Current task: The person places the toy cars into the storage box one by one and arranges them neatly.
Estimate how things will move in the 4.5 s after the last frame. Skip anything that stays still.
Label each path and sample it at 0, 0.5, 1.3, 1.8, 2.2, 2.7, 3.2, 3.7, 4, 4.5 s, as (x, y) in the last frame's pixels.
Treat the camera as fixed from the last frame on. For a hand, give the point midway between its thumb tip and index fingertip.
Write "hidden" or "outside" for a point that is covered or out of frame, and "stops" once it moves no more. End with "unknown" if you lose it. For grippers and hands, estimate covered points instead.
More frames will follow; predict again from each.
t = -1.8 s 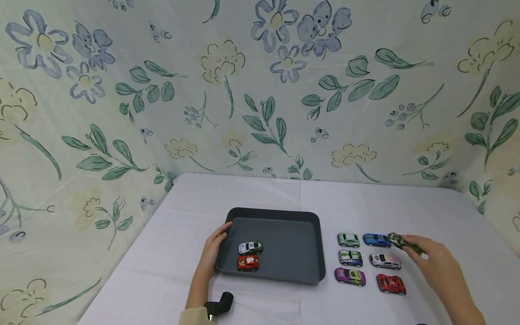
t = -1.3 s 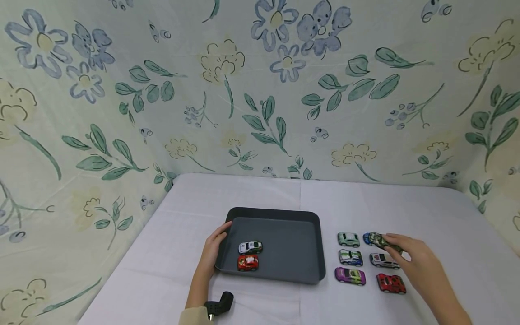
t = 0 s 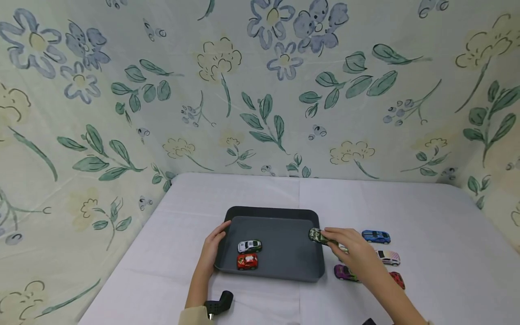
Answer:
green camouflage toy car: (320, 237) (287, 235) (255, 230) (251, 231) stops
right hand: (330, 241) (297, 240) (260, 232) (255, 230) (254, 231) (254, 230) (255, 229) (260, 226) (264, 227) (280, 233)

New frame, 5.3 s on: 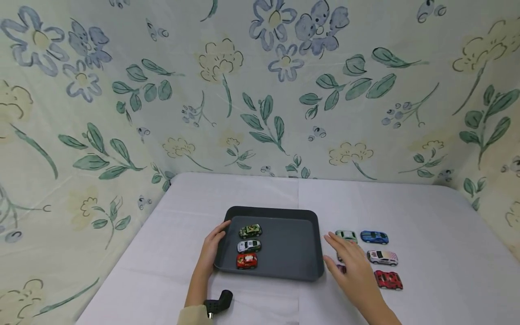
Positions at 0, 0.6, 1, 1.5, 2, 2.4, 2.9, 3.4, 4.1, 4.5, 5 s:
red toy car with black windows: (388, 280) (388, 280) (388, 280) (390, 279) (390, 281) (390, 283) (388, 283) (375, 272) (322, 255) (296, 252) (277, 258)
right hand: (329, 248) (374, 260) (386, 262) (383, 270) (387, 280) (392, 284) (390, 287) (379, 277) (325, 259) (296, 254) (275, 257)

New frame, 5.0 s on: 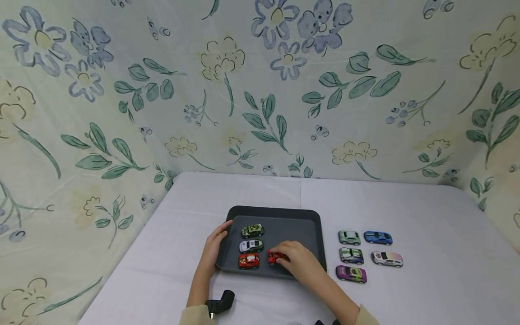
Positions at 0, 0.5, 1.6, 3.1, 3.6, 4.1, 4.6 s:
white and pink toy car: (387, 258) (387, 258) (387, 258) (387, 258) (383, 257) (386, 257) (381, 249)
right hand: (277, 258) (275, 265) (299, 249) (373, 251) (382, 258) (392, 259) (388, 253)

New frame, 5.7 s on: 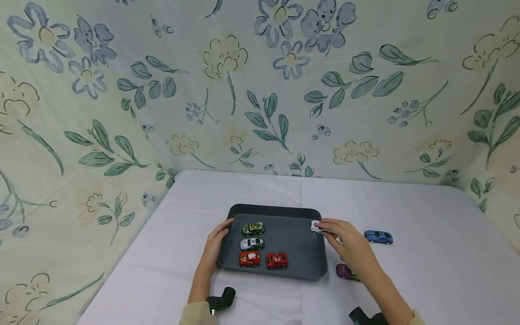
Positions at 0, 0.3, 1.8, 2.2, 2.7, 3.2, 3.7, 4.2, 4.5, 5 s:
white and pink toy car: (322, 227) (307, 227) (277, 240) stops
right hand: (325, 231) (311, 231) (277, 243) (278, 242) (291, 237) (314, 238) (356, 237) (378, 237) (378, 244) (381, 239)

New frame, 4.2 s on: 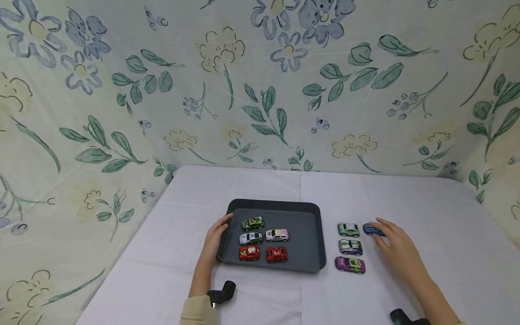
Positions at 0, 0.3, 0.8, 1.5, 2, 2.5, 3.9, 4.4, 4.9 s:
blue toy car: (377, 229) (377, 230) (376, 229) (373, 225) (351, 220) (310, 219) (277, 222) stops
right hand: (377, 230) (377, 237) (380, 233) (378, 227) (356, 224) (313, 221) (291, 222) (314, 234) (336, 248)

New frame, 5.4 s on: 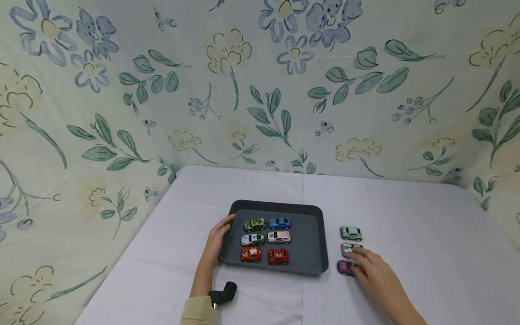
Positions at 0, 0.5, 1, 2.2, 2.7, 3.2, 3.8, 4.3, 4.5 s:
purple and green toy car: (351, 268) (349, 267) (342, 254) (307, 251) (306, 259) stops
right hand: (354, 263) (353, 268) (347, 256) (309, 251) (308, 259) (309, 263) (327, 256) (352, 257) (356, 257)

